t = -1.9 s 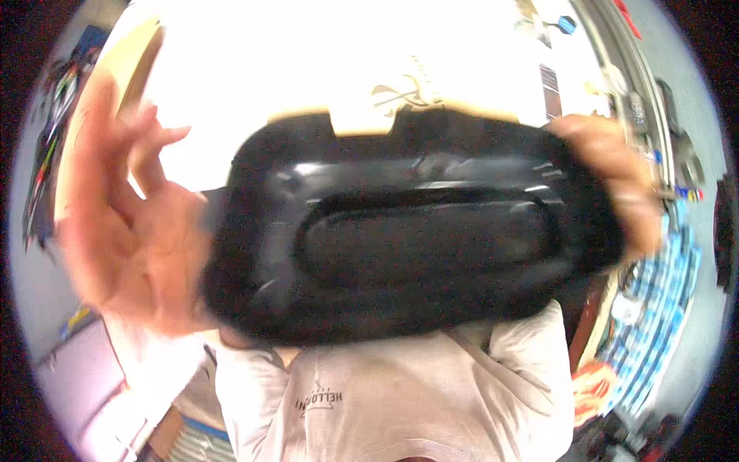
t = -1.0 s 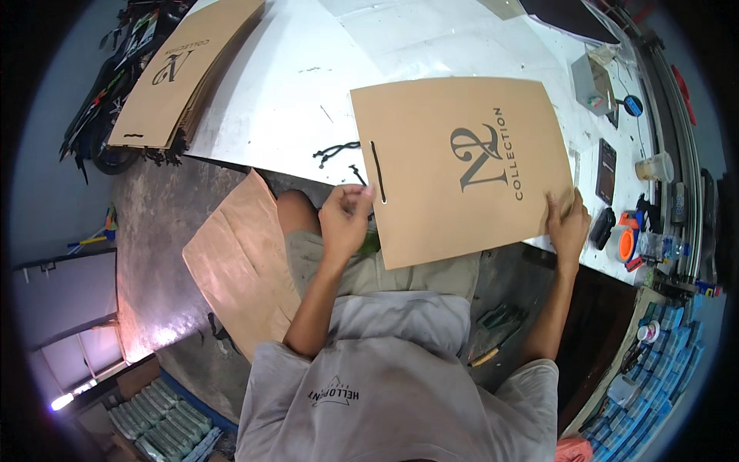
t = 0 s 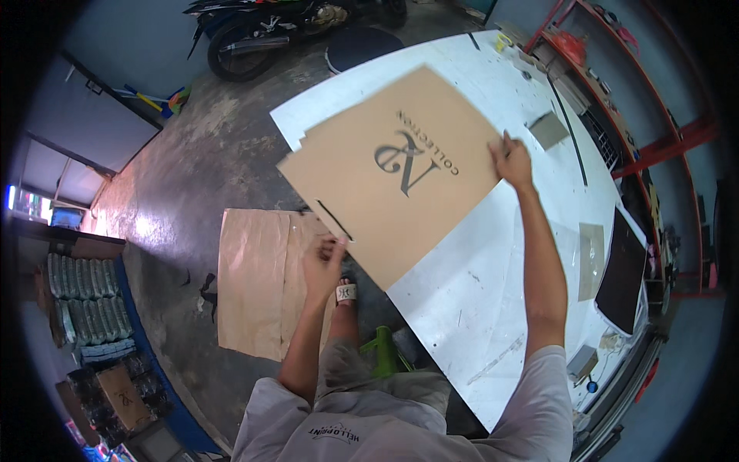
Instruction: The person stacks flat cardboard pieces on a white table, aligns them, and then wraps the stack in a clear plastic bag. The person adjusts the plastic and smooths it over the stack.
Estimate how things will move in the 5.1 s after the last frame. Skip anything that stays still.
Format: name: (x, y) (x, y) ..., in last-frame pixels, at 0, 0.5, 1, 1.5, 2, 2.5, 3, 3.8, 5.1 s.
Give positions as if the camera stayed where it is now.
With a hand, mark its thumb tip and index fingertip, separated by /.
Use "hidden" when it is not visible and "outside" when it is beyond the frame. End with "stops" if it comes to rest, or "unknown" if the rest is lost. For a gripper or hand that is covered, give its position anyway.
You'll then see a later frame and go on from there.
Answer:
brown paper bag with logo: (395, 173) (394, 140) (415, 140) (405, 117) hidden hidden hidden hidden hidden
stack of flat brown paper bags: (375, 179) (396, 166) (400, 170) (394, 157) (385, 81) (365, 140) (378, 155) (347, 165) (353, 154)
left hand: (340, 244)/(333, 239) (347, 144)/(324, 116) (354, 139)/(338, 144) (344, 135)/(344, 146) (331, 69)/(342, 60) (328, 132)/(353, 122) (337, 46)/(359, 80) (349, 51)/(362, 63) (350, 161)/(381, 124)
right hand: (487, 149)/(504, 136) (437, 215)/(442, 232) (417, 202)/(416, 220) (408, 188)/(415, 210) (387, 142)/(445, 141) (387, 231)/(455, 206) (494, 281)/(468, 257) (421, 229)/(436, 238) (440, 182)/(440, 185)

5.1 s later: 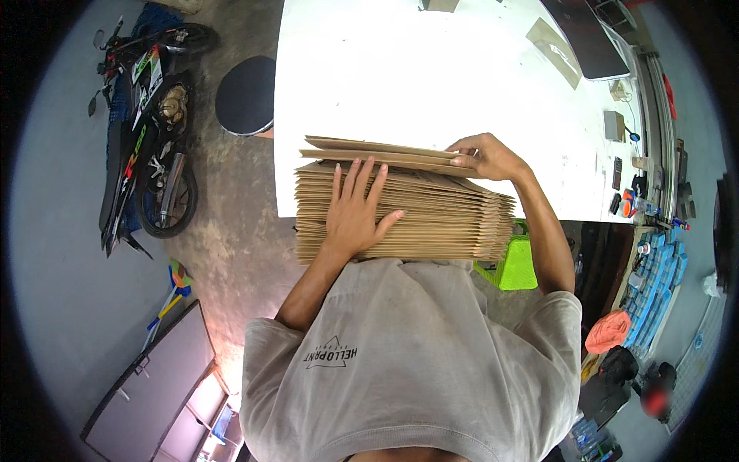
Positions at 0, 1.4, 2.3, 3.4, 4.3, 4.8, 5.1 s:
left hand: (401, 212)/(383, 168) (398, 218)/(379, 186) (401, 213)/(385, 169) unknown
right hand: (453, 160)/(452, 156) (456, 88)/(452, 82) (426, 190)/(422, 182) (464, 102)/(459, 102) (425, 180)/(428, 181) (439, 100)/(437, 101) (424, 134)/(428, 137)

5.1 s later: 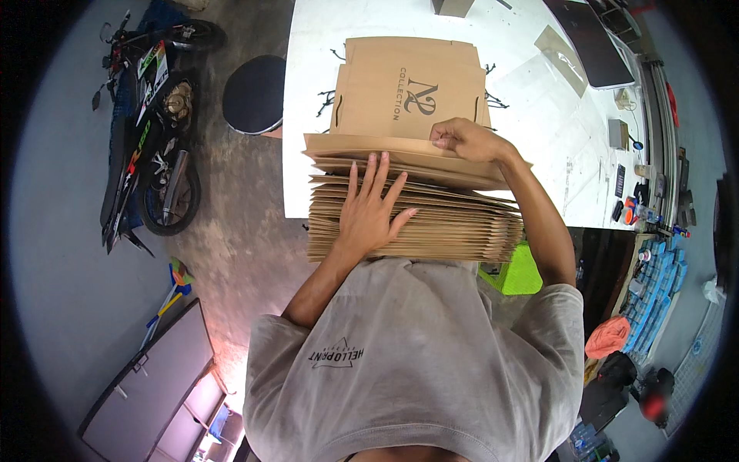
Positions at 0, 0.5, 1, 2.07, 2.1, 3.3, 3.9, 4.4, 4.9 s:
stack of flat brown paper bags: (412, 217) (415, 217) (414, 221) (414, 225) (415, 224) (409, 222) (410, 230) (424, 225) (428, 223)
left hand: (413, 212)/(403, 175) (412, 214)/(399, 170) (412, 215)/(400, 174) (413, 213)/(400, 170) (413, 213)/(399, 169) (407, 197)/(408, 165) (405, 196)/(394, 155) (404, 198)/(386, 153) (404, 198)/(385, 150)
right hand: (439, 139)/(443, 142) (433, 149)/(431, 138) (472, 130)/(460, 114) (455, 96)/(461, 80) (447, 108)/(452, 92) (439, 205)/(434, 195) (447, 116)/(449, 106) (440, 188)/(437, 186) (492, 111)/(491, 110)

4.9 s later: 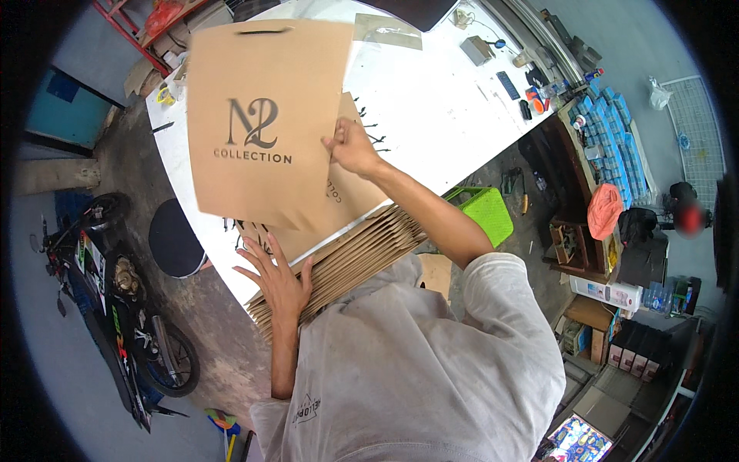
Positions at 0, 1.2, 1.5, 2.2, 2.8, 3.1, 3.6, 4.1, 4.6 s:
stack of flat brown paper bags: (341, 263) (333, 276) (330, 279) (331, 275) (332, 277) (330, 276) (333, 276) stops
left hand: (309, 258)/(267, 234) (317, 253)/(268, 229) (313, 259)/(266, 241) (333, 284)/(296, 259) (346, 297)/(308, 265) (346, 296)/(306, 265) (342, 296)/(308, 264) stops
right hand: (325, 137)/(327, 135) (335, 252)/(332, 243) (342, 225)/(333, 220) (344, 242)/(344, 235) (330, 199)/(332, 199) (310, 220)/(304, 209) (335, 170)/(321, 166) (343, 238)/(341, 225) (315, 171)/(305, 161)

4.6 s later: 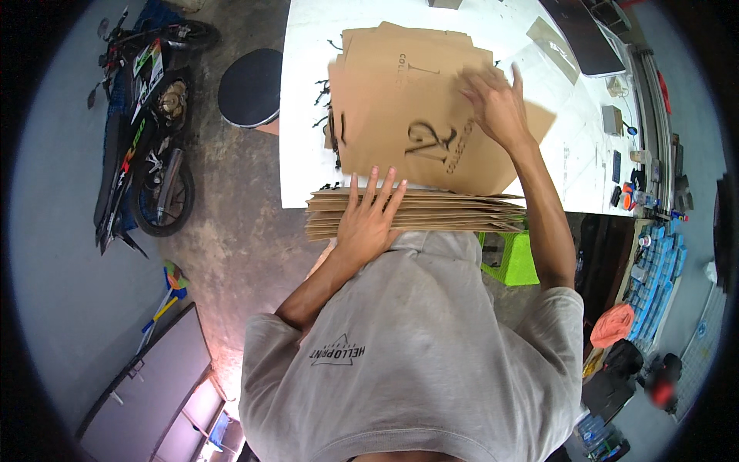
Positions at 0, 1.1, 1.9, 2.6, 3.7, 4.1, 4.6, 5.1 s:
stack of flat brown paper bags: (412, 213) (408, 211) (414, 216) (414, 193) (418, 216) (426, 97) (432, 100) (426, 94)
left hand: (403, 232)/(404, 182) (404, 225)/(404, 174) (403, 231)/(407, 181) (391, 206)/(399, 175) (391, 227)/(392, 221) (402, 167)/(386, 148) (368, 72)/(357, 52) (415, 37)/(395, 28)
right hand: (466, 106)/(463, 92) (461, 147)/(472, 147) (465, 67)/(469, 61) (485, 119)/(483, 119) (469, 102)/(475, 88) (465, 161)/(458, 147) (438, 157)/(434, 162) (436, 165)/(422, 176)

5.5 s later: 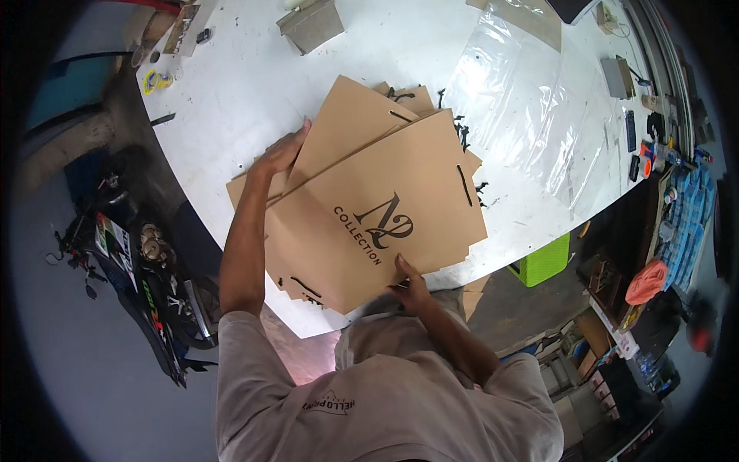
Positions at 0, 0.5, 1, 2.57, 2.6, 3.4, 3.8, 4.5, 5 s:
stack of flat brown paper bags: (364, 202) (370, 237) (405, 333) (388, 353) (388, 354) (374, 345) (376, 352) (370, 358) (385, 352)
left hand: (311, 123)/(306, 130) (323, 254)/(317, 207) (384, 392)/(386, 365) (257, 321)/(287, 290) (253, 321)/(284, 290) (272, 332)/(291, 309) (269, 325)/(286, 303) (268, 318)/(289, 294) (280, 328)/(298, 302)
right hand: (401, 259)/(394, 259) (404, 280)/(398, 272) (423, 301)/(419, 286) (520, 245)/(475, 245) (518, 247)/(473, 244) (523, 246)/(501, 236) (513, 323)/(512, 310) (503, 335)/(501, 324) (522, 265)/(489, 233)

